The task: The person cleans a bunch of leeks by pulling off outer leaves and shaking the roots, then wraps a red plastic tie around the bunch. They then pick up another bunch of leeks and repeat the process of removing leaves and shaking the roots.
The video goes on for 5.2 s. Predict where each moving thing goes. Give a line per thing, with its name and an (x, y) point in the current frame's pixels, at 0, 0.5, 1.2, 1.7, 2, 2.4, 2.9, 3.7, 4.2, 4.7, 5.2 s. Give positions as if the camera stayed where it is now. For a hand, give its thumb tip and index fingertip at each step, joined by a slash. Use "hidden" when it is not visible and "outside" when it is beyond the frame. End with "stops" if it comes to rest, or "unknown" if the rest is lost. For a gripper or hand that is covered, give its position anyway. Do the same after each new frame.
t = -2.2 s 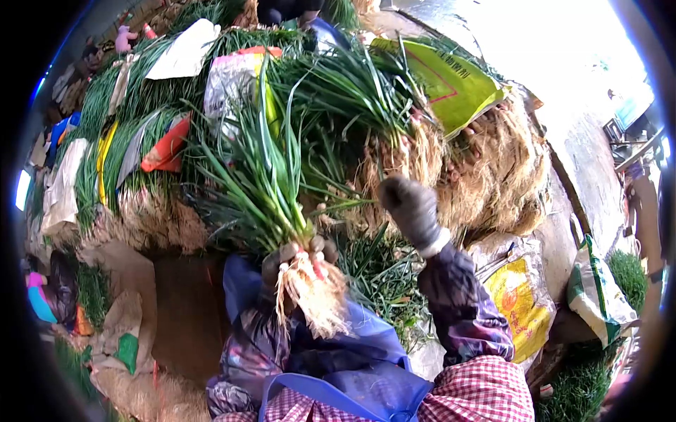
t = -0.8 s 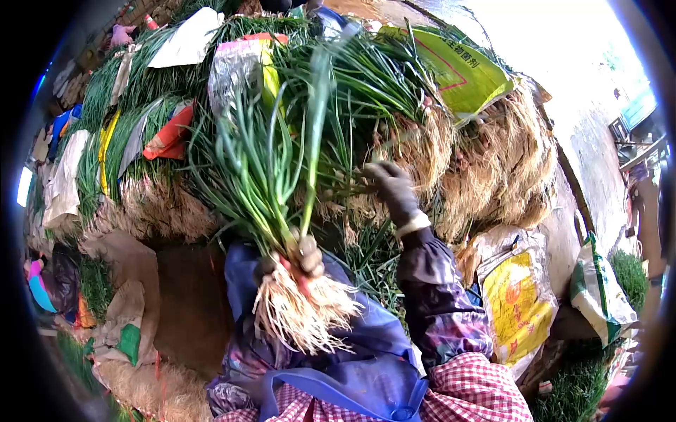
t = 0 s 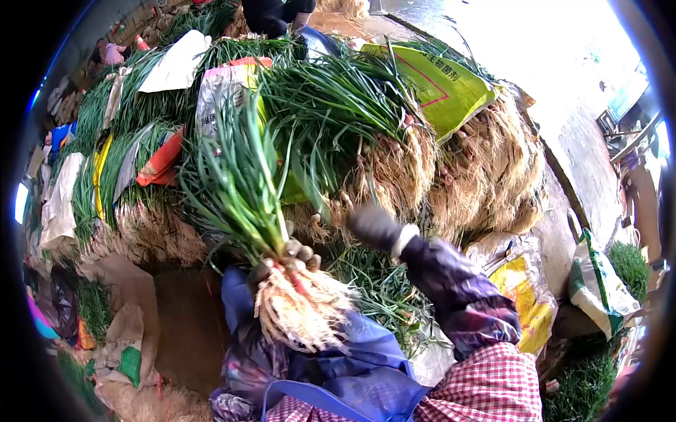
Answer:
large bunch of leeks: (262, 222) (289, 213) (285, 235) (279, 240) (277, 241) (279, 240) (289, 236) (272, 230) (287, 236) (268, 239) (249, 244)
left hand: (270, 260)/(291, 223) (298, 246)/(321, 233) (277, 265)/(308, 255) (266, 269)/(297, 258) (276, 265)/(306, 255) (278, 271)/(310, 261) (295, 273)/(323, 267) (281, 260)/(311, 253) (292, 263)/(317, 254) (265, 268)/(292, 259) (245, 274)/(272, 264)
right hand: (355, 220)/(362, 218) (384, 190)/(394, 191) (327, 214)/(319, 220) (316, 218)/(308, 229) (326, 229)/(324, 222) (348, 252)/(344, 238) (340, 231)/(341, 226) (393, 159)/(402, 154) (339, 245)/(334, 235) (360, 282)/(361, 279) (345, 191)/(358, 185)

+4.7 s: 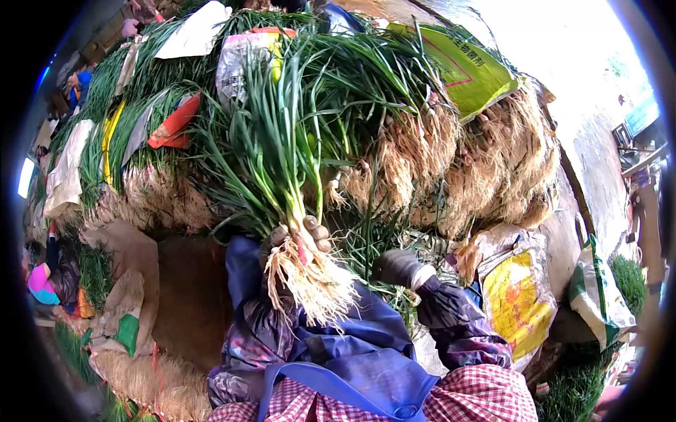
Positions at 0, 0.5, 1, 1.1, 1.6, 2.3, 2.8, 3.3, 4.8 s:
large bunch of leeks: (287, 196) (267, 200) (273, 206) (279, 207) (294, 217) (230, 219) (251, 205) (262, 214) (267, 222)
left hand: (281, 226)/(310, 219) (260, 231)/(289, 223) (270, 230)/(299, 224) (280, 232)/(306, 228) (289, 246)/(319, 241) (218, 264)/(234, 252) (244, 217)/(287, 194) (266, 228)/(284, 205) (255, 248)/(277, 239)
right hand: (372, 255)/(372, 252) (366, 158)/(380, 154) (359, 188)/(364, 189) (345, 228)/(347, 227) (329, 229)/(334, 228) (336, 196)/(341, 189) (329, 183)/(330, 182) (323, 192)/(329, 191) (345, 228)/(346, 223)

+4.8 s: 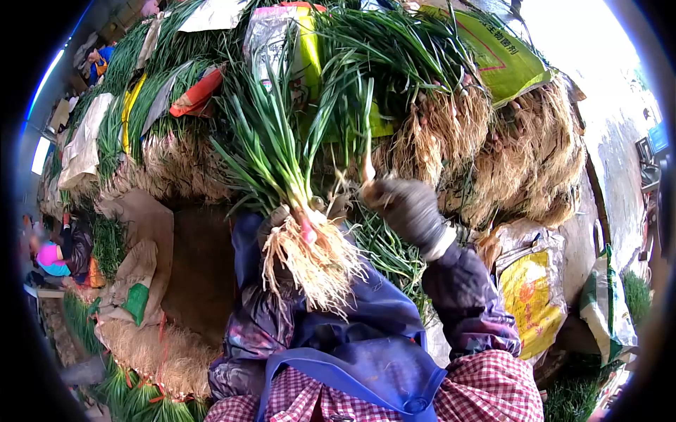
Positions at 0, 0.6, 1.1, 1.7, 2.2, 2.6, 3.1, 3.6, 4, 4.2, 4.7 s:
large bunch of leeks: (292, 188) (291, 189) (298, 195) (288, 203) (290, 209) (293, 210) (293, 210) (289, 212) (285, 215) (276, 214) (294, 212)
left hand: (276, 214)/(301, 206) (271, 216)/(295, 209) (243, 228)/(273, 214) (260, 231)/(292, 219) (235, 244)/(266, 230) (229, 245)/(259, 230) (227, 246)/(256, 231) (231, 245)/(260, 231) (244, 242)/(274, 232) (270, 238)/(299, 232) (288, 236)/(318, 234)
right hand: (372, 201)/(373, 195) (365, 198)/(364, 192) (348, 204)/(358, 208) (327, 195)/(334, 194) (353, 191)/(355, 185) (339, 180)/(341, 181) (371, 206)/(364, 208) (386, 174)/(381, 180) (327, 200)/(339, 191) (334, 187)/(333, 188) (325, 208)/(332, 207)

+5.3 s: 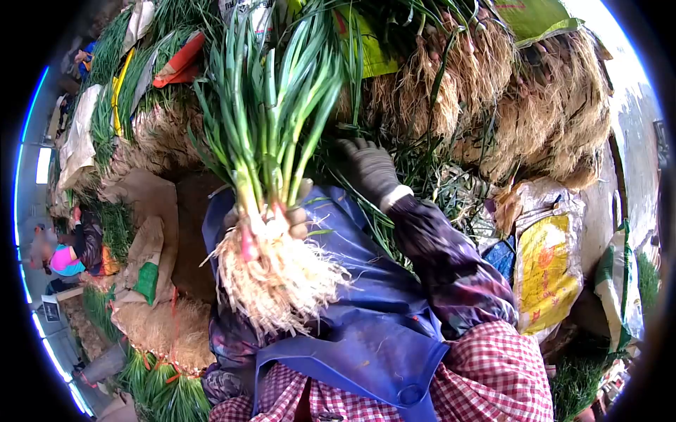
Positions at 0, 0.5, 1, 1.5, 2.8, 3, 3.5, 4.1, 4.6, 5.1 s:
large bunch of leeks: (264, 174) (126, 219) (117, 242) (106, 270) (209, 253) (216, 252) (195, 233) stops
left hand: (249, 206)/(271, 198) (114, 274)/(126, 260) (101, 334)/(104, 322) (91, 326)/(97, 321) (256, 265)/(258, 270) (258, 276)/(258, 275) (257, 247)/(257, 244) (175, 257)/(177, 251) (154, 252)/(155, 240) (179, 223)/(187, 194)
right hand: (343, 163)/(346, 150) (300, 215)/(290, 169) (350, 235)/(338, 196) (352, 193)/(348, 199) (381, 211)/(380, 206) (376, 205)/(375, 201) (325, 176)/(326, 141) (380, 210)/(389, 197) (430, 259)/(438, 236) (422, 241)/(422, 242)

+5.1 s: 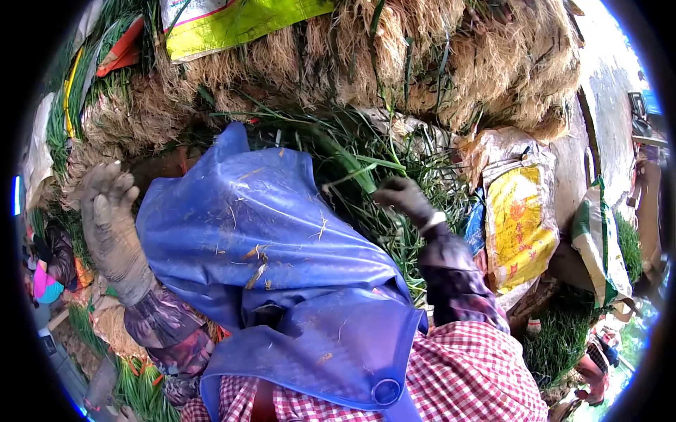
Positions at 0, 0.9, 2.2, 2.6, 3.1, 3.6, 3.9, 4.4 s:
small bunch of leeks: (357, 172) (394, 173) outside outside outside (261, 7) (173, 0) (270, 13)
left hand: (101, 196)/(110, 166) (378, 226)/(391, 227) outside outside outside/(292, 24) (247, 33)/(264, 77) (177, 17)/(212, 43) (303, 30)/(304, 40)
right hand: (378, 192)/(378, 194) (404, 219)/(395, 183) (434, 69)/(437, 68) outside (333, 21)/(322, 26) (297, 49)/(288, 35) (363, 20)/(376, 11) outside/(304, 3)

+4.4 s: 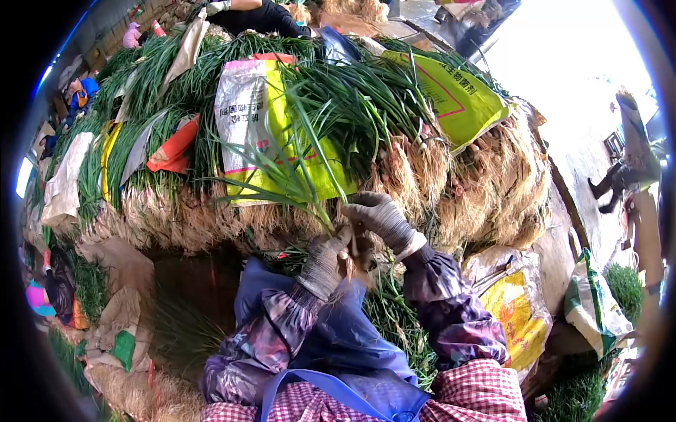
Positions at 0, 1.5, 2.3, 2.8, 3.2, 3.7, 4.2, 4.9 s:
small bunch of leeks: (325, 211) (322, 204) (318, 218) (314, 220) (315, 223) (294, 213) (319, 216) (297, 204)
left hand: (347, 230)/(347, 235) (336, 223)/(350, 229) (324, 229)/(340, 239) (332, 234)/(333, 249) (330, 237)/(338, 248) (314, 217)/(316, 214) (326, 232)/(339, 236) (314, 217)/(319, 219)
right hand: (346, 205)/(345, 203) (357, 191)/(347, 196) (356, 213)/(349, 193) (342, 219)/(340, 211) (355, 218)/(362, 199) (345, 218)/(350, 212) (340, 197)/(334, 202) (362, 193)/(374, 189)

